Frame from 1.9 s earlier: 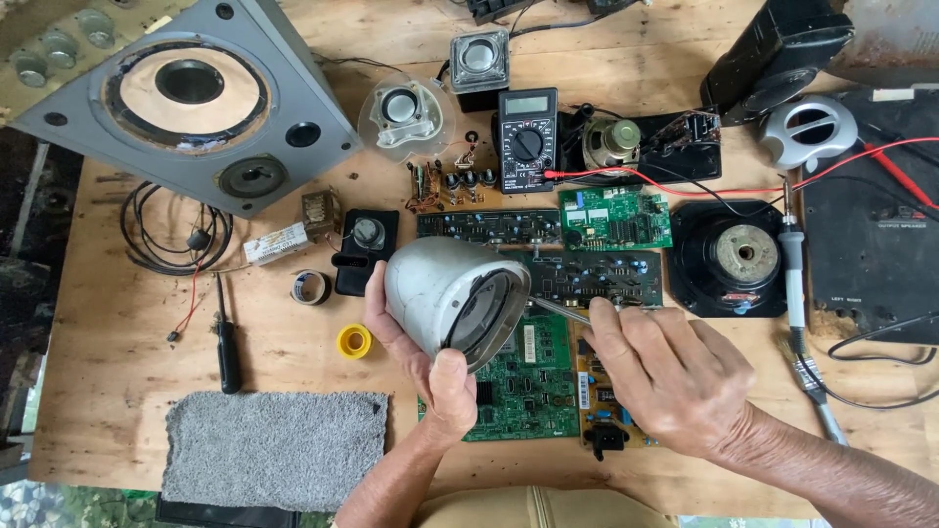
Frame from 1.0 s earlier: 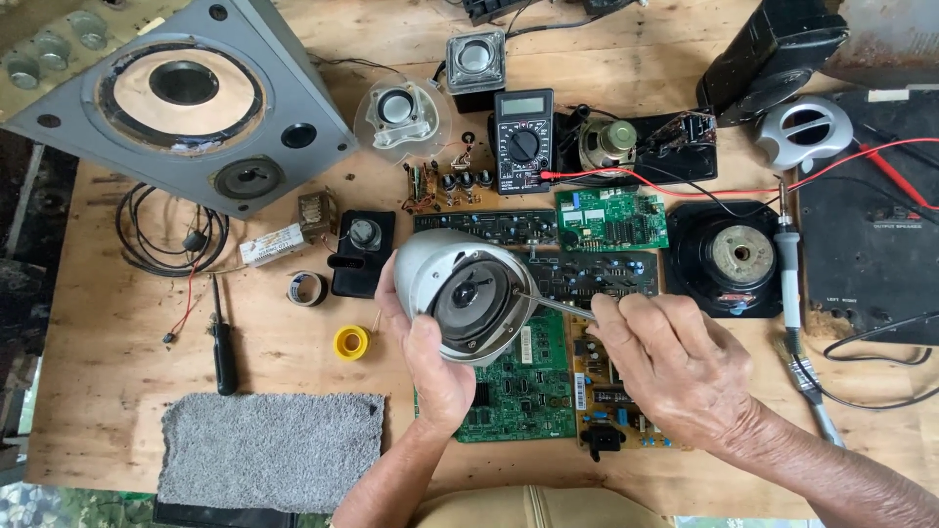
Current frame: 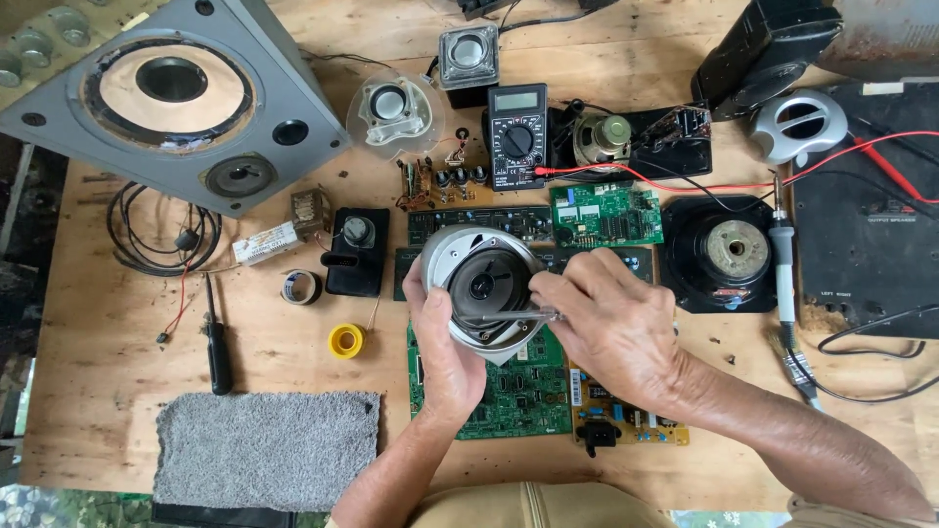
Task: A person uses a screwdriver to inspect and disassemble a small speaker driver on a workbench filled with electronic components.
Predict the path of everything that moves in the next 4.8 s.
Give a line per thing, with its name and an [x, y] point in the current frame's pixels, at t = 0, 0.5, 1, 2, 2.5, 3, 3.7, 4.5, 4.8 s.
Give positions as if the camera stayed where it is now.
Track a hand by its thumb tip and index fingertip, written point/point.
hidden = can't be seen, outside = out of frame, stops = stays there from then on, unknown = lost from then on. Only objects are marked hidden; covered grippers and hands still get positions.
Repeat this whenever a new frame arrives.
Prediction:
small silver speaker with black driver: [483, 290] [487, 291] [493, 291] [509, 289] stops
clear-handled tester screwdriver: [528, 315] [531, 321] [532, 324] [548, 343] [560, 342] [567, 327] [569, 332] [561, 331] [558, 338]
left hand: [434, 292]/[430, 257] [439, 294]/[435, 258] [444, 291]/[443, 260] [474, 286]/[459, 257] [482, 288]/[461, 254] [494, 297]/[468, 257] [503, 298]/[469, 259] [505, 293]/[464, 255] [502, 291]/[460, 256]
right hand: [548, 305]/[536, 285] [541, 302]/[542, 290] [543, 312]/[548, 291] [579, 325]/[569, 304] [574, 310]/[565, 301] [571, 293]/[571, 293] [577, 295]/[571, 297] [565, 297]/[565, 297] [562, 300]/[561, 293]

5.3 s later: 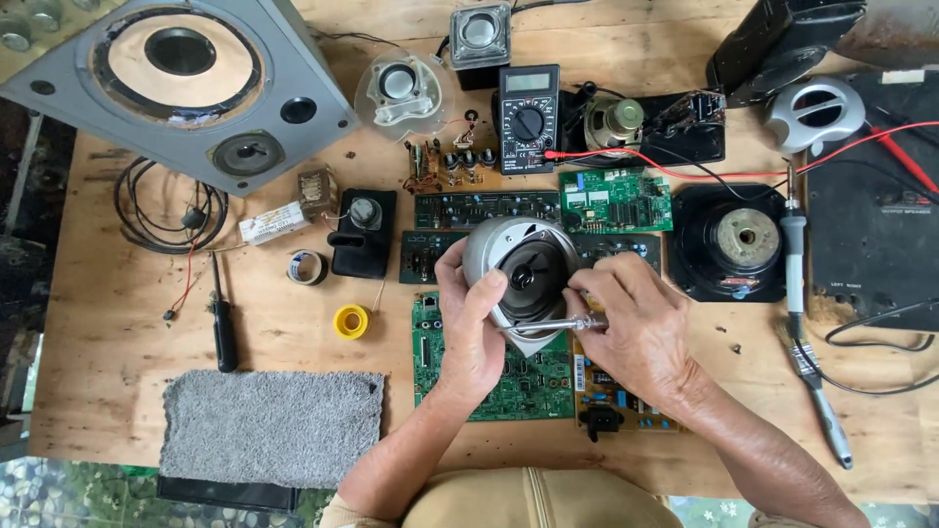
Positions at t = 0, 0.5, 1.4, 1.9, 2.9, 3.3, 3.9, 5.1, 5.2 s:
small silver speaker with black driver: [522, 279] [525, 279] [527, 283] [535, 282] [550, 290] [527, 277] [556, 265] [573, 266] [573, 266]
clear-handled tester screwdriver: [569, 324] [567, 321] [666, 303] [742, 332] [732, 303] [804, 349] [764, 355] [790, 367] [790, 367]
left hand: [504, 274]/[470, 240] [510, 277]/[474, 240] [496, 274]/[469, 244] [499, 267]/[484, 245] [520, 285]/[510, 237] [482, 261]/[488, 237] [519, 249]/[506, 215] [559, 258]/[529, 203] [560, 261]/[530, 206]
right hand: [571, 286]/[572, 283] [568, 285]/[572, 286] [651, 278]/[659, 276] [730, 334]/[742, 328] [715, 326]/[724, 305] [796, 356]/[812, 338] [752, 366]/[773, 359] [557, 314]/[557, 311] [557, 316]/[557, 314]

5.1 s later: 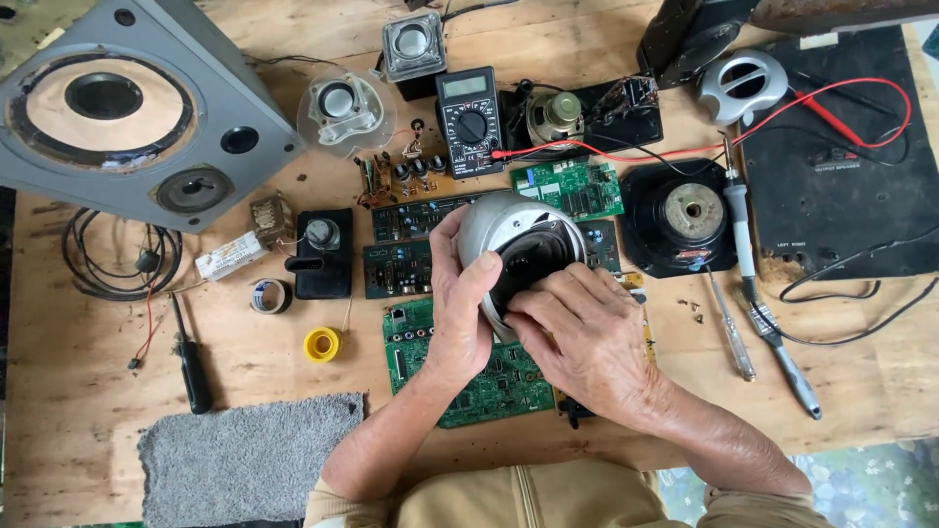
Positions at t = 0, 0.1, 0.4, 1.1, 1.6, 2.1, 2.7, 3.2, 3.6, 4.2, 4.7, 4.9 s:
small silver speaker with black driver: [521, 260] [521, 260] [523, 261] [527, 268] [528, 271] [538, 275] [552, 281] [552, 283] [516, 265] [485, 240] [466, 223] [461, 212]
clear-handled tester screwdriver: [734, 334] [734, 334] [734, 334] [734, 334] [734, 334] [734, 334] [734, 334] [734, 334] [734, 334] [731, 328] [804, 285] [793, 269]
left hand: [502, 254]/[474, 204] [504, 257]/[475, 206] [501, 258]/[473, 208] [503, 260]/[484, 213] [498, 260]/[484, 214] [509, 262]/[506, 221] [520, 259]/[530, 231] [519, 257]/[526, 233] [461, 225]/[503, 205] [405, 223]/[465, 196] [390, 204]/[462, 179] [379, 198]/[462, 162]
right hand: [512, 308]/[510, 306] [512, 311]/[511, 309] [514, 305]/[514, 305] [519, 315]/[513, 316] [541, 308]/[528, 309] [518, 323]/[507, 325] [523, 331]/[512, 321] [521, 320]/[512, 314] [664, 285]/[670, 262] [739, 357]/[751, 357] [828, 317]/[844, 301] [816, 291]/[847, 269]

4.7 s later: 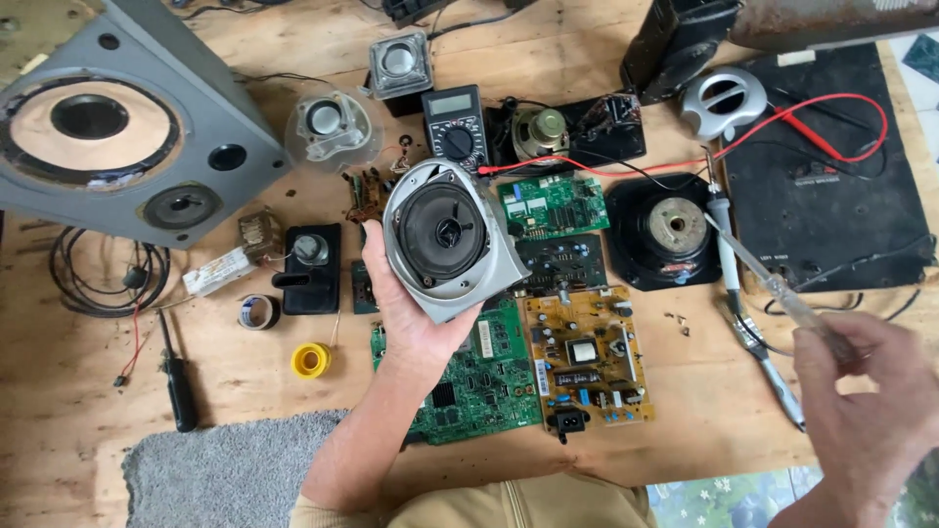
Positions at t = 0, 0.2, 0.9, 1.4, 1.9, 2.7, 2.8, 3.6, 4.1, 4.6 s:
small silver speaker with black driver: [450, 239] [445, 229] [459, 234] [491, 246] stops
clear-handled tester screwdriver: [785, 298] [770, 284] [681, 250] [586, 276] [581, 275] [581, 259] [581, 259] [580, 261] [576, 281] [581, 300]
left hand: [374, 221]/[447, 196] [362, 216]/[446, 180] [378, 230]/[431, 188] [431, 248]/[451, 200] [440, 246]/[462, 205] [449, 248]/[455, 205] [448, 248]/[456, 206] [447, 244]/[461, 209] stops
right hand: [810, 329]/[825, 313] [794, 305]/[824, 283] [768, 260]/[769, 234] [648, 276]/[649, 253] [638, 276]/[640, 254] [638, 244]/[641, 226] [638, 242]/[638, 226] [639, 249]/[638, 229] [616, 298]/[640, 250] [615, 300]/[627, 293]

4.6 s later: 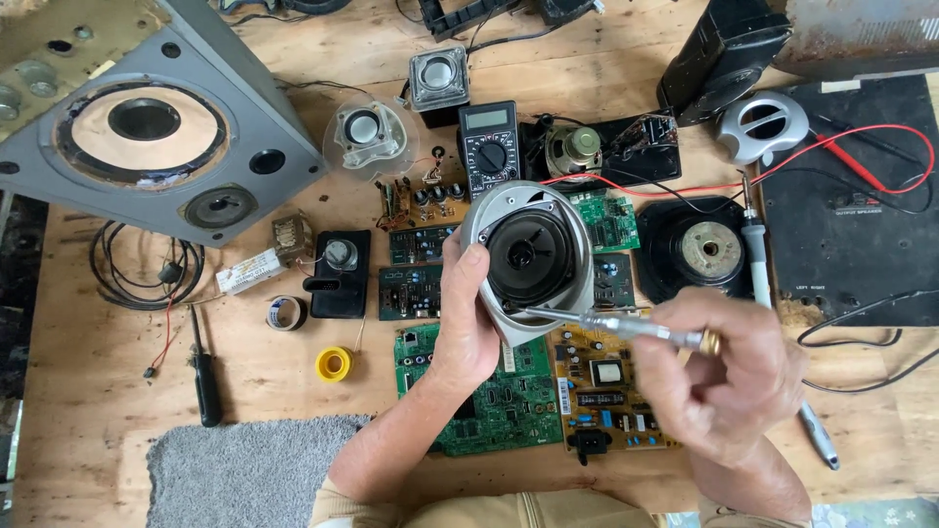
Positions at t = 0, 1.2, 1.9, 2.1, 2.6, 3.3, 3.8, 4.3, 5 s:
small silver speaker with black driver: [527, 261] [536, 272] [539, 271] [538, 271] [539, 270] [550, 284] [540, 313] [526, 313] [523, 317]
clear-handled tester screwdriver: [624, 326] [646, 340] [644, 337] [638, 338] [636, 335] [639, 339] [602, 355] [581, 368] [569, 371]
left hand: [478, 255]/[488, 223] [483, 268]/[496, 226] [487, 268]/[500, 228] [487, 269]/[493, 228] [498, 270]/[492, 228] [505, 280]/[510, 237] [487, 303]/[515, 265] [471, 304]/[498, 268] [473, 309]/[496, 275]
right hand: [655, 327]/[667, 320] [655, 350]/[674, 330] [644, 344]/[661, 325] [639, 345]/[658, 324] [629, 344]/[662, 316] [625, 358]/[673, 312] [596, 370]/[620, 328] [579, 376]/[596, 364] [568, 382]/[578, 361]

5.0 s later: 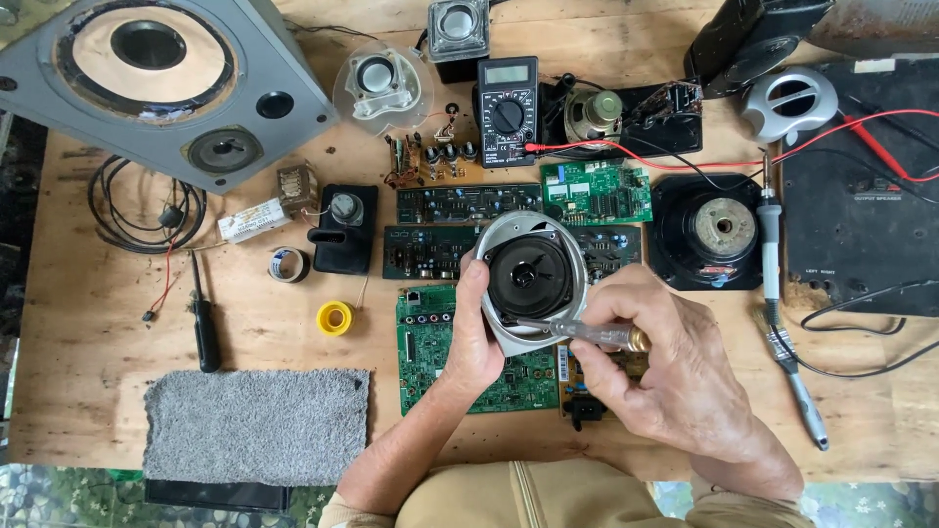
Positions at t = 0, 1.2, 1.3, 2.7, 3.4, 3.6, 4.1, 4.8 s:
clear-handled tester screwdriver: [578, 330] [576, 312] [574, 310] [591, 317] [585, 315] [583, 312] [586, 308] [581, 320]
left hand: [481, 267]/[506, 237] [487, 266]/[516, 240] [485, 266]/[514, 245] [485, 268]/[529, 253] [486, 270]/[527, 249] [486, 270]/[525, 249] [489, 269]/[526, 249] [492, 269]/[533, 247]
right hand: [576, 341]/[589, 320] [560, 325]/[606, 288] [565, 320]/[599, 286] [598, 327]/[611, 295] [595, 323]/[601, 295] [593, 320]/[599, 292] [564, 317]/[617, 271] [590, 329]/[587, 295]

